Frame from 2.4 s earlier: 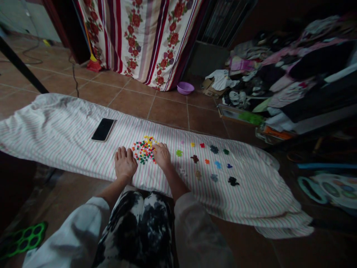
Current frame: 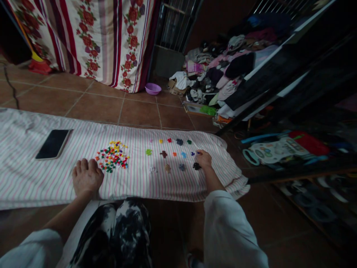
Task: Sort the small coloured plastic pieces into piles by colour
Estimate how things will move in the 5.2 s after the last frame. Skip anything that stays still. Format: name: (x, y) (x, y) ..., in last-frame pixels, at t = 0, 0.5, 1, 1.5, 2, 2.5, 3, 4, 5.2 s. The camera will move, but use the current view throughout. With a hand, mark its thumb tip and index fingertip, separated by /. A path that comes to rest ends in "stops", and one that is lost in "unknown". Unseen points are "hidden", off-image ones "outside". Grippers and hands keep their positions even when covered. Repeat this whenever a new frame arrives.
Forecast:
right hand: (199, 156)/(195, 152) (196, 157)/(191, 152) (198, 158)/(195, 153) (200, 159)/(197, 157) (198, 157)/(195, 154) (193, 157)/(190, 152) (193, 154)/(192, 152) (123, 151)/(122, 150) (126, 153)/(123, 150)

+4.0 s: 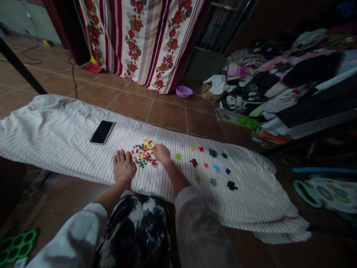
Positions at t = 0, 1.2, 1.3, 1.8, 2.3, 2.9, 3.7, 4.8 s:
small dark purple plastic piece: hidden (155, 150) (156, 151) (183, 153) (205, 162) (231, 172) (228, 170) hidden
right hand: (154, 150)/(152, 149) (156, 153)/(154, 150) (158, 153)/(155, 151) (185, 155)/(182, 152) unknown

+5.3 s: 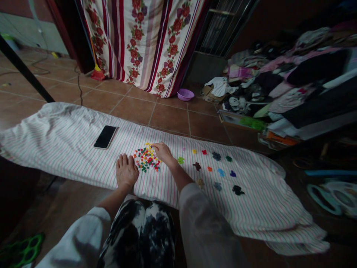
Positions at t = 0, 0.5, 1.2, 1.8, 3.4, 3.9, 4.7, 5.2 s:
small dark purple plastic piece: hidden (153, 148) (158, 147) (182, 155) hidden hidden hidden hidden
left hand: (133, 165)/(131, 157) (134, 165)/(131, 157) (134, 165)/(131, 158) (135, 166)/(133, 162) (135, 166)/(133, 162) (134, 166)/(132, 158) (137, 178)/(132, 166) (145, 176)/(136, 164)
right hand: (156, 148)/(152, 147) (154, 149)/(152, 148) (159, 150)/(157, 148) (183, 158)/(181, 155) unknown

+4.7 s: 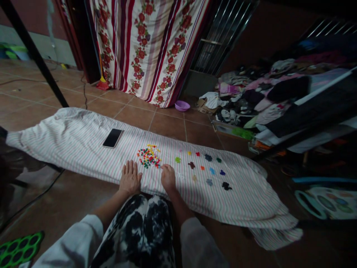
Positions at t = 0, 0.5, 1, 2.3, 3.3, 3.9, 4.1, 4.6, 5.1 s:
left hand: (140, 174)/(135, 164) (147, 172)/(139, 162) (154, 165)/(150, 154) (143, 161)/(139, 151) (156, 152)/(158, 148) (153, 164)/(157, 157) (156, 170)/(161, 161) (162, 170)/(164, 162) (162, 165)/(164, 157)

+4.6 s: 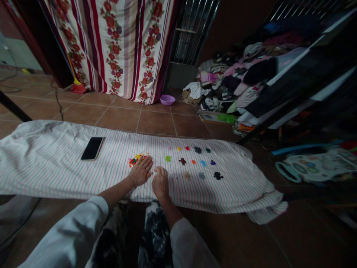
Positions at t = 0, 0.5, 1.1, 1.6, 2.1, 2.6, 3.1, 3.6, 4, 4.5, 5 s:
left hand: (153, 174)/(154, 164) (152, 168)/(153, 158) (147, 169)/(146, 157) (147, 170)/(147, 159) (147, 171)/(146, 158) (143, 173)/(142, 162) (135, 171)/(134, 160) (128, 168)/(125, 160) stops
right hand: (158, 176)/(153, 172) (157, 176)/(152, 171) (157, 176)/(152, 172) (157, 176)/(152, 172) (157, 176)/(152, 172) (157, 176)/(152, 172) (157, 176)/(152, 172) (157, 177)/(152, 172) (154, 165)/(149, 162) (149, 163)/(147, 161) (150, 163)/(148, 163)

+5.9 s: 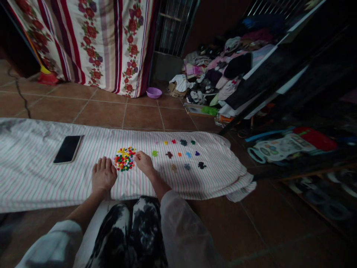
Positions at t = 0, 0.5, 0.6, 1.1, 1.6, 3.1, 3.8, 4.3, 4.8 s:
small pink plastic piece: (134, 156) (158, 143) (158, 144) (157, 142) (157, 142) hidden hidden hidden hidden
right hand: (136, 157)/(134, 156) (160, 144)/(157, 143) (161, 145)/(158, 143) (156, 142)/(155, 140) (153, 139)/(155, 136) (129, 149)/(127, 151) (128, 150)/(126, 152) (128, 150)/(126, 152) (133, 148)/(132, 147)

